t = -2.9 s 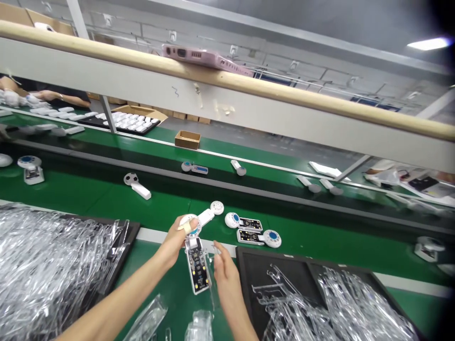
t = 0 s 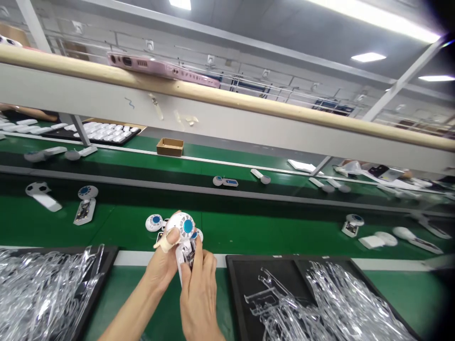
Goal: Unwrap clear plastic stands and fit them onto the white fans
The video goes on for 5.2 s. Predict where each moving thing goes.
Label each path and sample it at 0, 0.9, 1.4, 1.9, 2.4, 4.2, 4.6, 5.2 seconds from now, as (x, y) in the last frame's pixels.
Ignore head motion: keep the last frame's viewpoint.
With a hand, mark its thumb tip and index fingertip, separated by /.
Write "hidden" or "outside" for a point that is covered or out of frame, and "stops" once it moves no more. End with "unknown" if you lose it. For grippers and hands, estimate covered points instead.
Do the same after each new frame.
white handheld fan: (183, 242) (214, 254) (191, 226) (171, 203) stops
white handheld fan: (158, 224) (158, 224) (158, 224) (131, 212) (194, 229) (204, 218) stops
white handheld fan: (197, 236) (197, 236) (197, 236) (197, 236) (197, 236) hidden (144, 221) (188, 278)
clear plastic stand: (188, 256) (200, 274) (189, 244) (182, 224) stops
clear plastic stand: hidden hidden (268, 278) (277, 271) (203, 243) (209, 224) stops
clear plastic stand: hidden hidden hidden hidden hidden (255, 298) (254, 297) (221, 281)
left hand: (177, 227)/(179, 214) (207, 252)/(200, 244) unknown
right hand: (187, 264)/(199, 238) (224, 256)/(206, 265) (272, 278)/(271, 274) (281, 272)/(284, 267) (204, 249)/(210, 230) (261, 279)/(246, 273) (265, 308)/(249, 286) (231, 276)/(222, 268)

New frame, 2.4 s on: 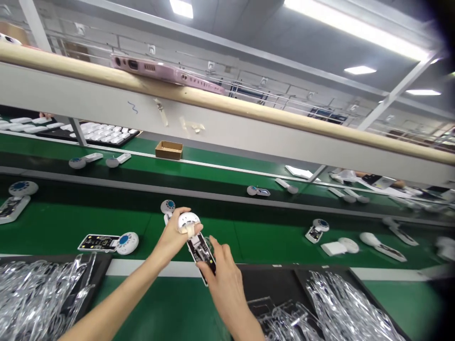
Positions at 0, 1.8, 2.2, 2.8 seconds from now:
white handheld fan: (196, 242) (205, 227) stops
white handheld fan: (108, 243) hidden (147, 228) (190, 294)
clear plastic stand: (203, 254) (210, 233) stops
clear plastic stand: hidden (256, 311) (254, 310) (221, 294)
right hand: (204, 259)/(210, 239) (261, 290)/(246, 284) (266, 323)/(249, 298) (230, 288)/(221, 279)

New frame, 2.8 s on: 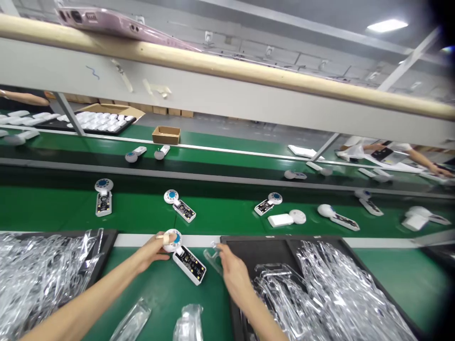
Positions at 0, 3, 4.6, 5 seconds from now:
white handheld fan: (183, 256) (136, 184) stops
white handheld fan: (268, 204) hidden (163, 189) (123, 193)
white handheld fan: (287, 219) (287, 219) (287, 219) (194, 213)
clear plastic stand: (214, 258) (108, 200) stops
clear plastic stand: hidden (234, 225) (149, 205) (140, 204)
right hand: (223, 253)/(216, 246) (228, 235)/(231, 220) (277, 266)/(264, 250) (279, 253)/(270, 254)

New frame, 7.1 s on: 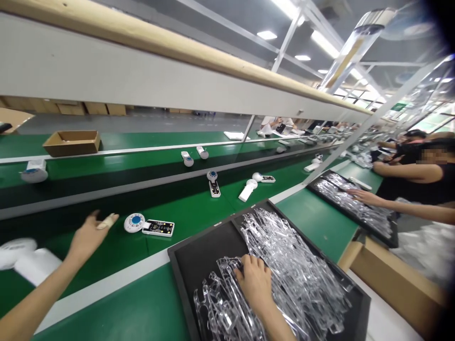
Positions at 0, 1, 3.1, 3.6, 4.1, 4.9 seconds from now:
white handheld fan: (149, 225) (141, 244) outside stops
white handheld fan: (213, 184) (213, 184) (213, 184) (179, 189) hidden hidden
clear plastic stand: (97, 288) outside hidden hidden hidden hidden
clear plastic stand: (238, 272) (165, 246) outside stops
clear plastic stand: hidden hidden (191, 259) (195, 246) (200, 230) (145, 271)
right hand: (241, 270)/(241, 267) (164, 246)/(165, 232) (193, 272)/(189, 262) unknown

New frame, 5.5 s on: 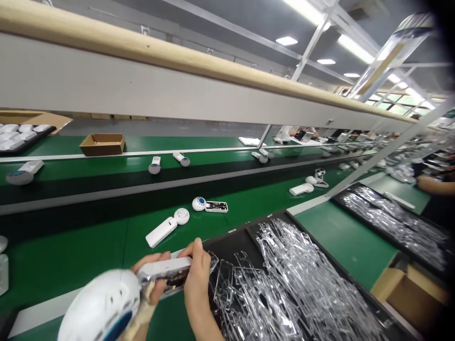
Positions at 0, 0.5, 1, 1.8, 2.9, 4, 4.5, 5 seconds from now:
white handheld fan: (132, 292) outside stops
white handheld fan: (168, 227) (168, 227) (141, 226) (121, 253) outside stops
white handheld fan: (210, 205) (210, 205) (210, 205) (210, 205) (210, 205) (148, 238) (140, 259) (119, 218)
clear plastic stand: hidden (199, 276) (186, 252) (151, 265) outside stops
clear plastic stand: hidden hidden hidden (208, 281) (212, 271) (166, 249) (166, 252) (128, 223)
left hand: (166, 269)/(156, 252) (130, 215)/(113, 204) (156, 209)/(156, 199) (149, 241)/(153, 230) unknown
right hand: (198, 237)/(177, 261) (214, 286)/(191, 267) (190, 258)/(191, 235) (158, 279)/(161, 244) (238, 285)/(214, 275) (166, 260)/(168, 233) (184, 224)/(173, 244) (160, 308)/(162, 310)

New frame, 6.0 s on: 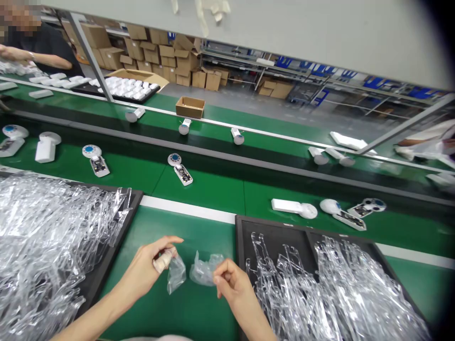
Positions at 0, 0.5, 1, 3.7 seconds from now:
clear plastic bag: (176, 271) (173, 292) (153, 266) hidden
clear plastic bag: (206, 270) (206, 279) (220, 277) hidden
clear plastic stand: (175, 269) (186, 283) (208, 310) (208, 310)
clear plastic stand: (208, 268) (212, 258) (192, 253) (192, 253)
left hand: (173, 251)/(181, 245) (162, 258)/(170, 251) (150, 235)/(155, 229) unknown
right hand: (214, 276)/(217, 281) (220, 283)/(211, 292) (219, 244)/(219, 239) unknown

